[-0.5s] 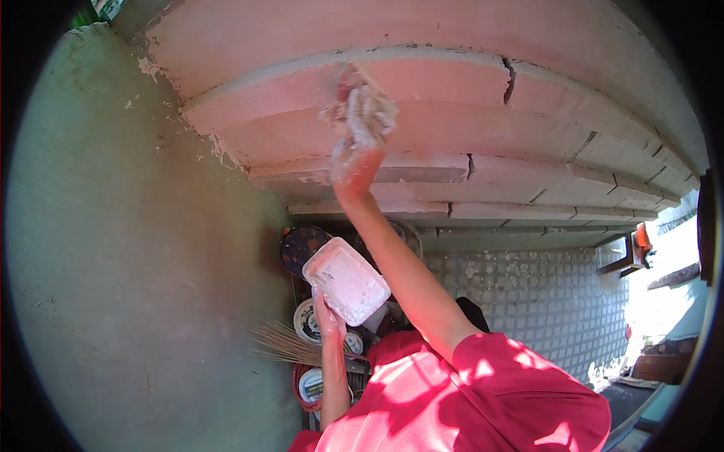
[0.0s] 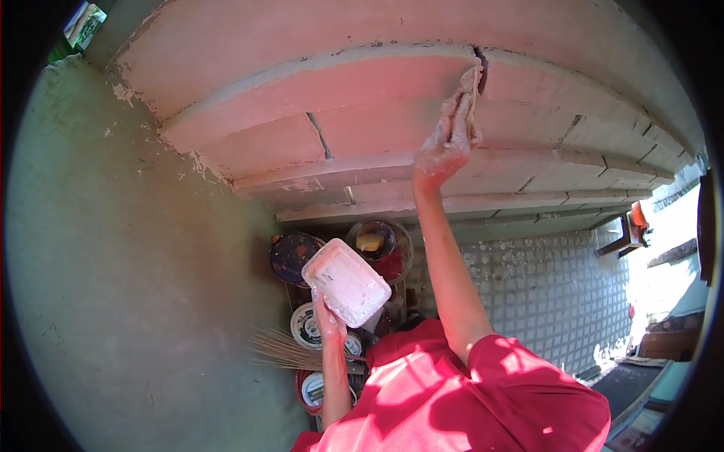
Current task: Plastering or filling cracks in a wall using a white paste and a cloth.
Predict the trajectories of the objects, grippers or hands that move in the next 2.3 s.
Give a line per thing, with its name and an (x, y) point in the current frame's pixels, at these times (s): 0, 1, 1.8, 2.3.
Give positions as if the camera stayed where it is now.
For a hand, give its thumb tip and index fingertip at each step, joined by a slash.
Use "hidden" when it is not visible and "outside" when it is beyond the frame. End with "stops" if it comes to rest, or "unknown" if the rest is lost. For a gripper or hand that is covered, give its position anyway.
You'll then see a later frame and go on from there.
rectangular plastic tub of white paste: (346, 282) (343, 286) (338, 285) (434, 246)
paste-covered cloth: (465, 104) (350, 129) (296, 142) (494, 226)
left hand: (314, 291)/(323, 280) (311, 296)/(320, 282) (308, 299)/(316, 286) (395, 246)/(403, 238)
right hand: (439, 124)/(459, 100) (353, 148)/(354, 114) (302, 153)/(297, 140) (506, 237)/(501, 236)

